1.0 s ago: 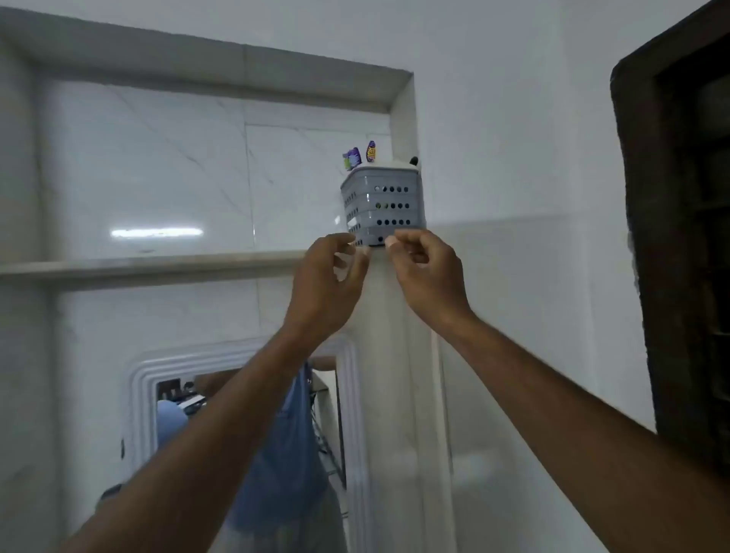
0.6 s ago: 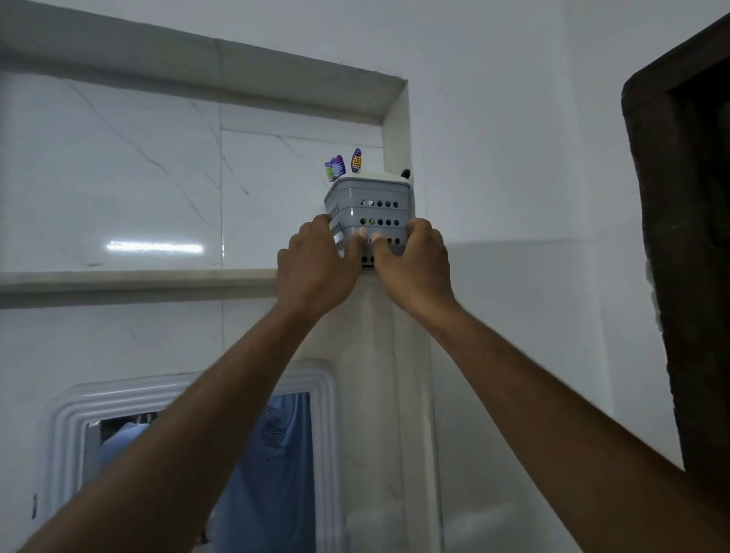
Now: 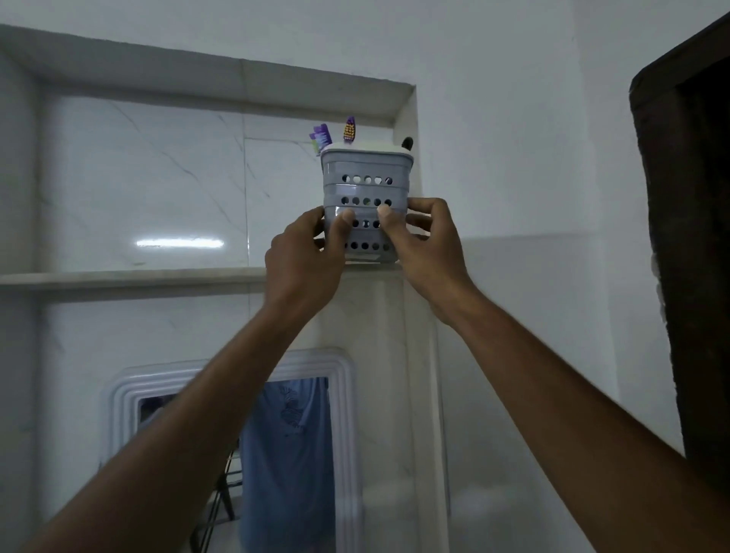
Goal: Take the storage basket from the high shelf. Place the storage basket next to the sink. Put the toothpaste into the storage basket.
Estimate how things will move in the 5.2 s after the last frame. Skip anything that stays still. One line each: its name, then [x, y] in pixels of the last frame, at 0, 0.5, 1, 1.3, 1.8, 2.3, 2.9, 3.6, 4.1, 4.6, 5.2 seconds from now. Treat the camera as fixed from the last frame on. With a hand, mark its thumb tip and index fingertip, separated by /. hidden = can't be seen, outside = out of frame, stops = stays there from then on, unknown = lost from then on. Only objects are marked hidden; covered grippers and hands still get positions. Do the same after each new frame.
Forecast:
grey perforated storage basket with toothbrushes: [366, 203] [380, 539] outside outside outside outside outside outside outside outside outside
left hand: [348, 206]/[346, 216] outside/[308, 506] outside outside outside outside outside outside outside outside outside
right hand: [383, 206]/[404, 203] [413, 546]/[419, 458] outside outside outside outside outside outside outside outside outside

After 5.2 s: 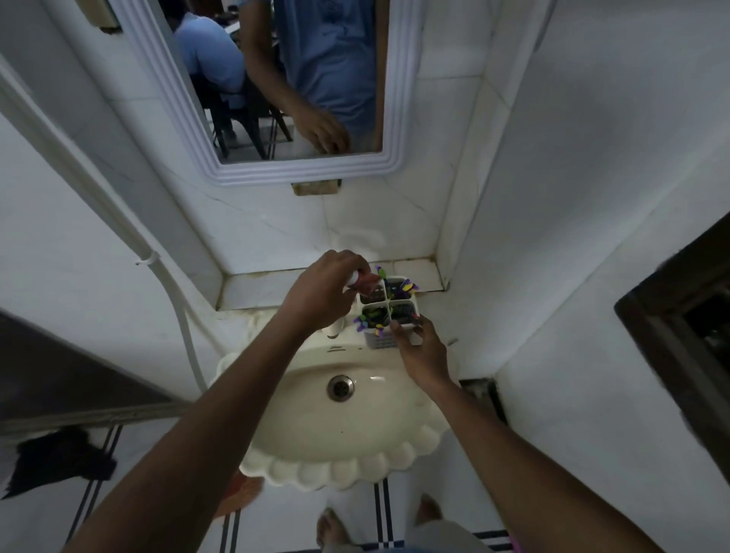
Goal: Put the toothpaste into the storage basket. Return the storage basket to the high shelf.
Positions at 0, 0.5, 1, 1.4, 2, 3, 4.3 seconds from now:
grey perforated storage basket with toothbrushes: [388, 311] [391, 310] [390, 310] [389, 311] [388, 309] outside hidden
red toothpaste tube with white cap: [364, 282] [371, 285] [375, 287] [374, 289] [374, 289] outside hidden
left hand: [348, 292]/[366, 276] [356, 288]/[377, 277] [365, 275]/[368, 275] [365, 343]/[368, 343] [386, 329]/[368, 311] outside unknown
right hand: [395, 321]/[409, 315] [398, 318]/[409, 313] [399, 319]/[408, 315] [409, 314]/[412, 315] [405, 310]/[398, 306] outside unknown

